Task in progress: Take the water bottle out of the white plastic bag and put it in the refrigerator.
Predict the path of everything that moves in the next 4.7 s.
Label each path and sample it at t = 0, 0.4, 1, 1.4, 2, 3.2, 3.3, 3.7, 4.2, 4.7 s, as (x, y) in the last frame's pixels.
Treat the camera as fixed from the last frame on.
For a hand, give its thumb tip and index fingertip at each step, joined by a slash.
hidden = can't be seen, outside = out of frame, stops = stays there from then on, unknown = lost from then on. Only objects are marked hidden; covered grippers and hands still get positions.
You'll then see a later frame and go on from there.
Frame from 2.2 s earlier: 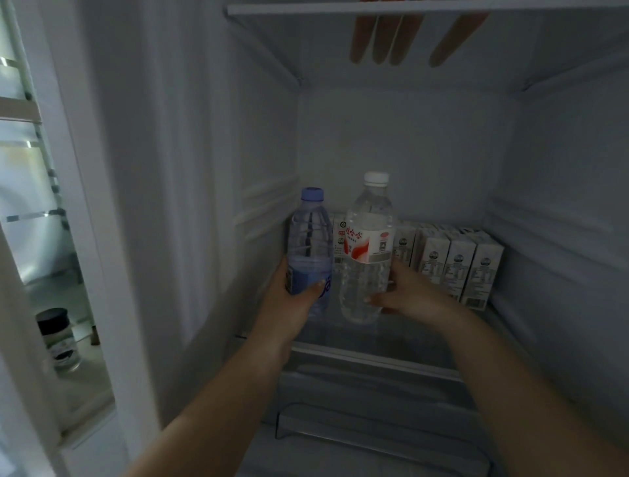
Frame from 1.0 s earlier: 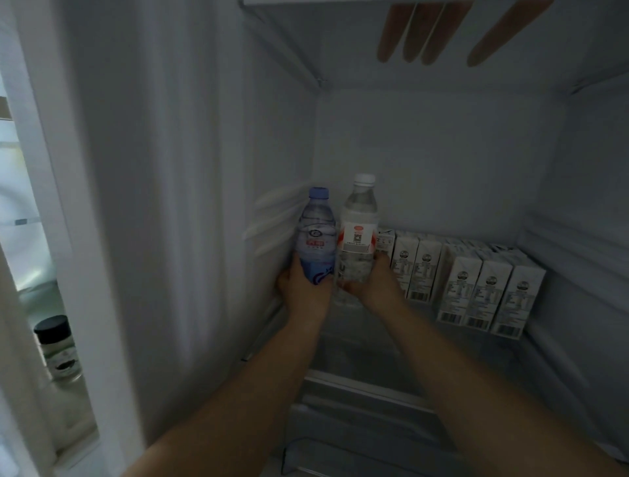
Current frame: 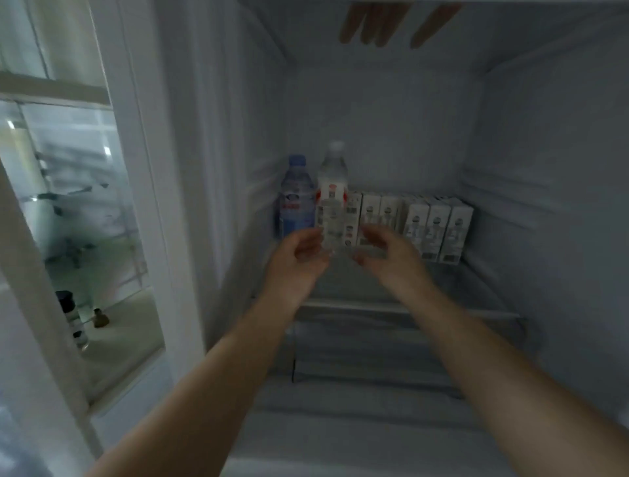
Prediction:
left hand: (332, 251)/(324, 231) (346, 447)/(344, 408) unknown
right hand: (350, 254)/(359, 223) (410, 458)/(423, 398) unknown

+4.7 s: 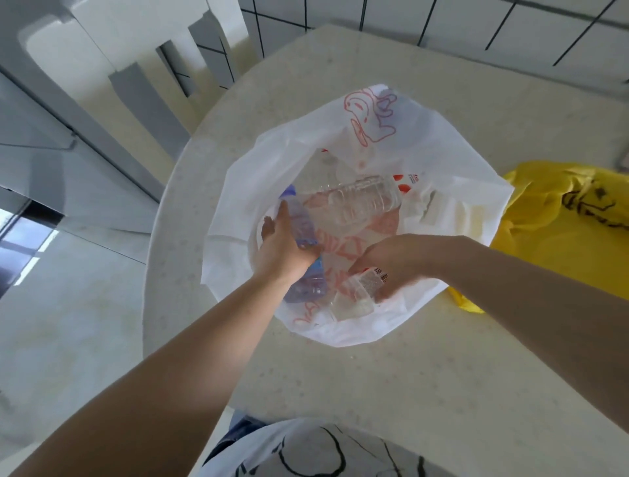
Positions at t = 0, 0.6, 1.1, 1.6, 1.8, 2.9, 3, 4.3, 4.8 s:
blue water bottle with rainbow label: (304, 248) (305, 239) (259, 257) (15, 445) outside outside outside outside outside
clear water bottle with red label: (362, 289) (367, 269) (363, 235) (207, 318) (50, 380) outside outside outside outside
left hand: (319, 245)/(281, 198) (326, 253)/(280, 189) (293, 268)/(256, 238) (120, 404)/outside outside outside outside outside outside
right hand: (373, 300)/(343, 271) (384, 288)/(362, 239) (357, 270)/(374, 205) (203, 370)/(203, 284) (41, 439)/(40, 346) outside outside outside outside

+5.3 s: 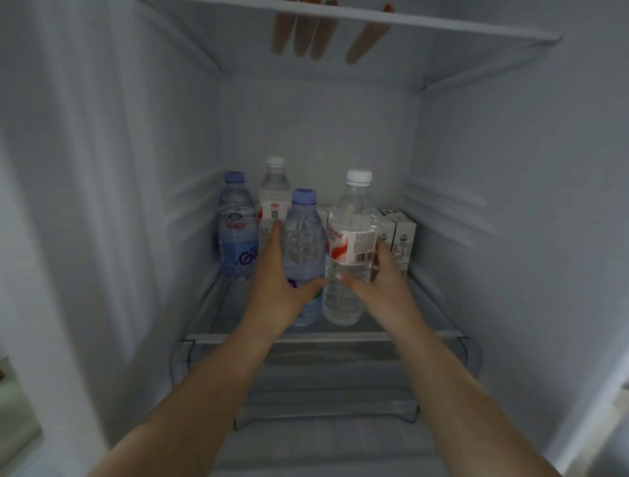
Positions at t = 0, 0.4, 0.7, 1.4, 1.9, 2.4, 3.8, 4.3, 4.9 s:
blue water bottle with rainbow label: (304, 256) (302, 254) (299, 240) (306, 232) (309, 229) (314, 232) hidden hidden hidden
clear water bottle with red label: (350, 250) (349, 247) (340, 233) (344, 225) (346, 223) (347, 222) hidden hidden hidden
left hand: (329, 275)/(301, 222) (305, 291)/(293, 253) (303, 273)/(294, 246) (303, 262)/(293, 245) (306, 264)/(289, 245) (315, 301)/(309, 284) unknown
right hand: (332, 271)/(352, 231) (340, 303)/(354, 262) (331, 283)/(348, 249) (335, 272)/(355, 248) (343, 269)/(358, 251) (345, 296)/(350, 272) unknown

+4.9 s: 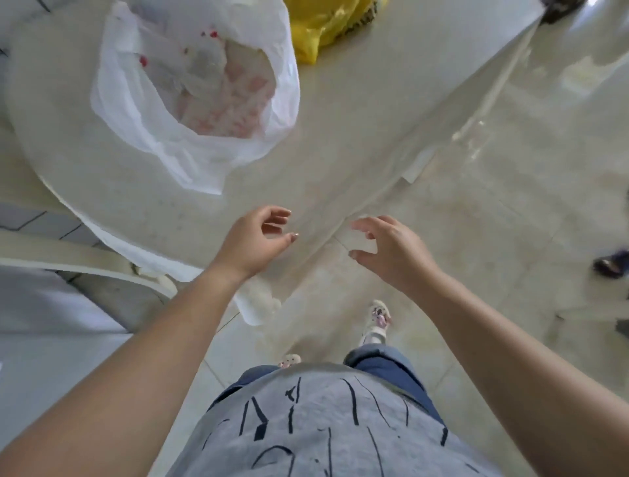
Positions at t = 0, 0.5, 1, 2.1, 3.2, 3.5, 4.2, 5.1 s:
clear water bottle with red label: hidden hidden hidden (179, 71) (181, 66) (181, 68) (175, 63) (197, 52)
clear water bottle with red label: (204, 65) (204, 65) (204, 65) (204, 65) (212, 57) (210, 58) (210, 50) outside
white plastic bag: (197, 89) (197, 89) (197, 89) (218, 108) (215, 96) stops
left hand: (297, 234)/(291, 215) (263, 131)/(248, 123) (193, 39)/(179, 37) (129, 37)/(112, 19) (192, 47)/(165, 41) (190, 48)/(160, 38) (188, 42)/(149, 25) (237, 3)/(169, 3)
right hand: (350, 252)/(351, 224) (319, 119)/(305, 101) (237, 45)/(221, 29) outside (194, 25)/(218, 48) (181, 18)/(212, 47) (195, 41)/(198, 33) outside

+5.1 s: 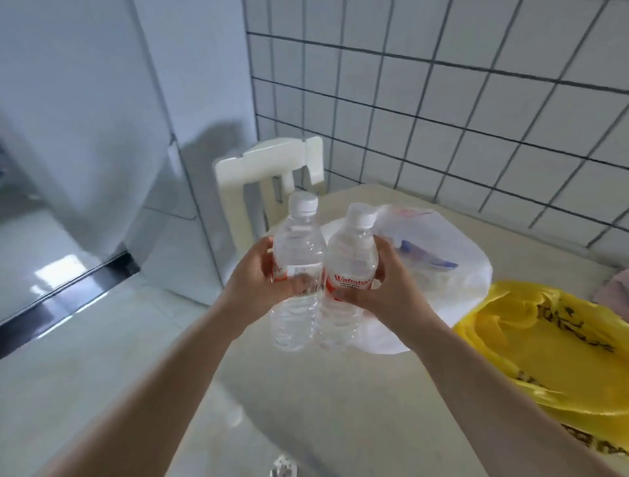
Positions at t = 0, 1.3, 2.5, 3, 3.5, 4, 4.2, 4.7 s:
clear water bottle with red label: (298, 272) outside (22, 6) outside outside outside outside outside
clear water bottle with red label: (347, 277) outside (30, 5) outside outside (101, 2) (105, 4) (111, 2)
left hand: (313, 283)/(293, 249) outside (25, 4)/outside outside outside (92, 22)/(81, 0) (92, 21)/outside (102, 13)/(101, 4)
right hand: (328, 295)/(350, 241) outside (32, 12)/outside outside (97, 4)/outside (109, 31)/(113, 7) (112, 34)/(116, 10) (114, 29)/(123, 9)

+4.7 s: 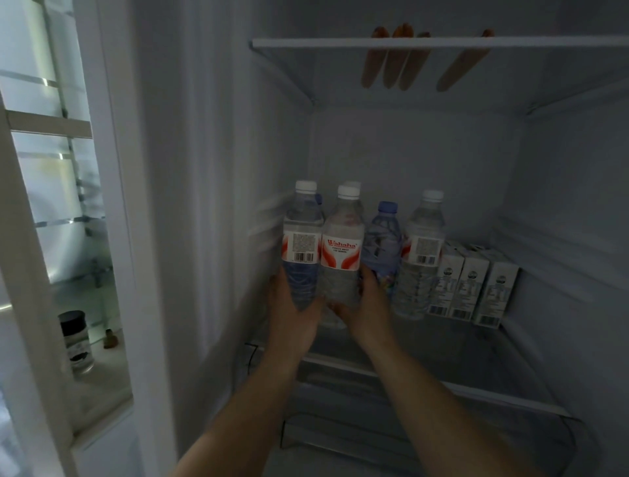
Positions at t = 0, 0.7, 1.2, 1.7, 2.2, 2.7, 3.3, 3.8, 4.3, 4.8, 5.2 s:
clear water bottle with red label: (303, 251) (298, 249) (290, 248) hidden hidden hidden hidden hidden hidden hidden hidden
left hand: (328, 282)/(313, 257) (317, 284)/(299, 264) (327, 323)/(310, 284) outside unknown
right hand: (322, 298)/(344, 258) (319, 288)/(342, 250) (352, 341)/(362, 292) outside unknown

